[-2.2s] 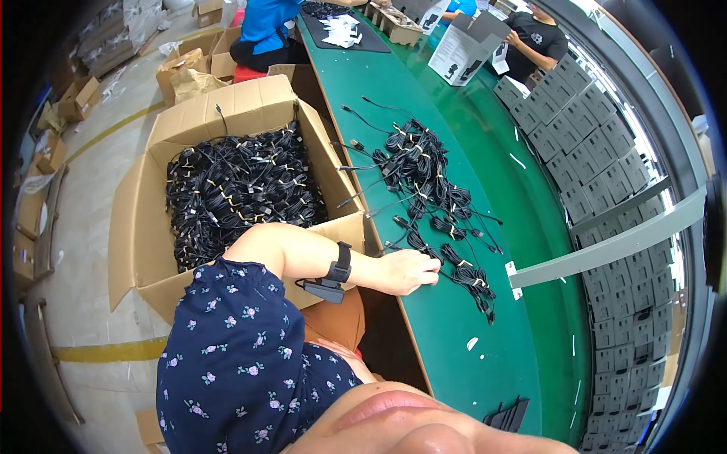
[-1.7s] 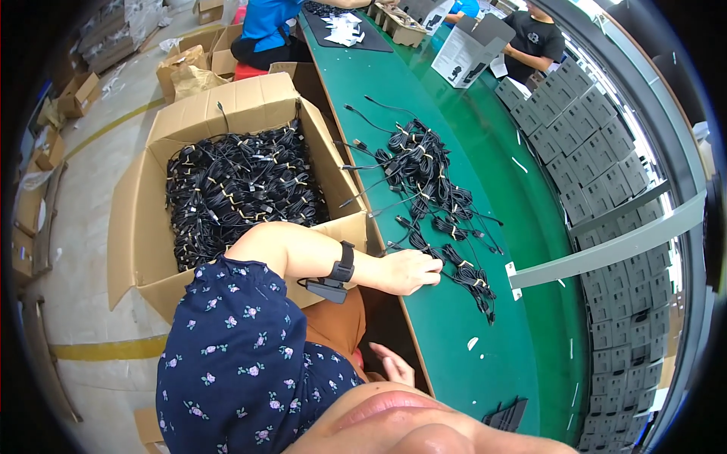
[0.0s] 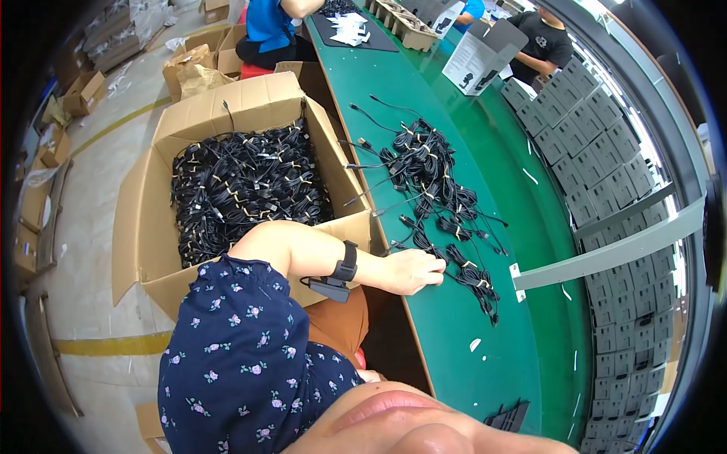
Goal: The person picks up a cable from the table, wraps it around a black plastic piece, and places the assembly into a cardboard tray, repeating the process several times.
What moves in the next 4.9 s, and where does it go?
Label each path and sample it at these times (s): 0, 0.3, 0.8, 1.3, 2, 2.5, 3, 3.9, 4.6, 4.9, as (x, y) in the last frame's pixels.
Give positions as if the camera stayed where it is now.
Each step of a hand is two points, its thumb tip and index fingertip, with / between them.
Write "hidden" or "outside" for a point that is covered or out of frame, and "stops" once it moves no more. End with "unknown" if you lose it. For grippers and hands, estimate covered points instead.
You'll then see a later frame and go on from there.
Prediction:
left hand: (431, 284)/(437, 283) (432, 283)/(438, 283) (423, 282)/(433, 283) (418, 251)/(430, 260) (426, 251)/(434, 260) (423, 249)/(432, 259) (423, 264)/(435, 271) (431, 285)/(440, 284) stops
right hand: (395, 379)/(380, 400) (358, 364)/(357, 380) (380, 363)/(370, 380) (359, 339)/(353, 350) (350, 376)/(351, 365) (362, 389)/(367, 388) (350, 360)/(345, 352) (355, 361)/(352, 359) (374, 339)/(373, 342) (356, 341)/(367, 349)

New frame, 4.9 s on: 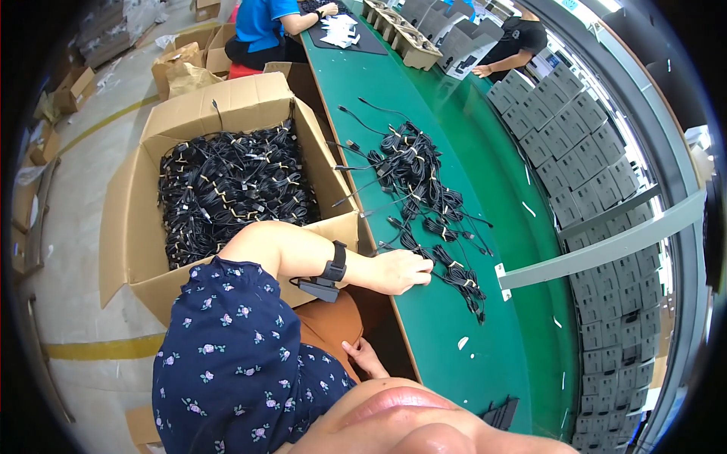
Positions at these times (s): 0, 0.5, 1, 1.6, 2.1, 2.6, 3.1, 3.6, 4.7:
right hand: (342, 342)/(353, 349) (343, 343)/(348, 351) (338, 351)/(339, 357) (338, 352)/(338, 358) (338, 348)/(338, 357) stops

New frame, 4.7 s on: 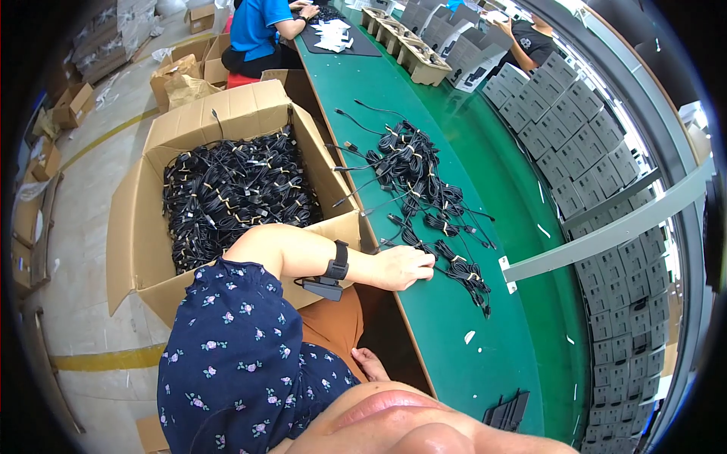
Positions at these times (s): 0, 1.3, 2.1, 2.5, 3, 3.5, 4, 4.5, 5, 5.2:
right hand: (353, 349)/(352, 355) (358, 331)/(357, 349) (333, 327)/(338, 344) (359, 311)/(359, 328) (333, 320)/(338, 337) (340, 328)/(344, 342) (360, 343)/(356, 356) stops

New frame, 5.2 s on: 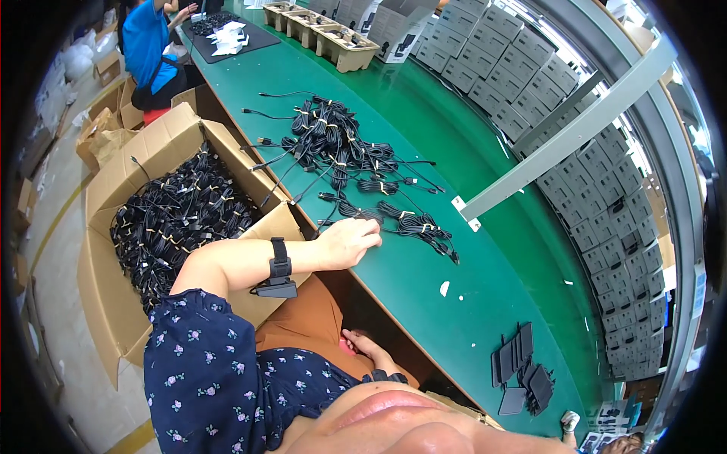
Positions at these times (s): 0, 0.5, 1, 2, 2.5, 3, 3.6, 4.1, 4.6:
right hand: (345, 329)/(347, 341) (332, 341)/(336, 342) (386, 314)/(381, 311) (422, 257)/(419, 261) (424, 257)/(419, 262) (428, 260)/(423, 264) (436, 256)/(430, 259) (439, 253)/(432, 258) unknown

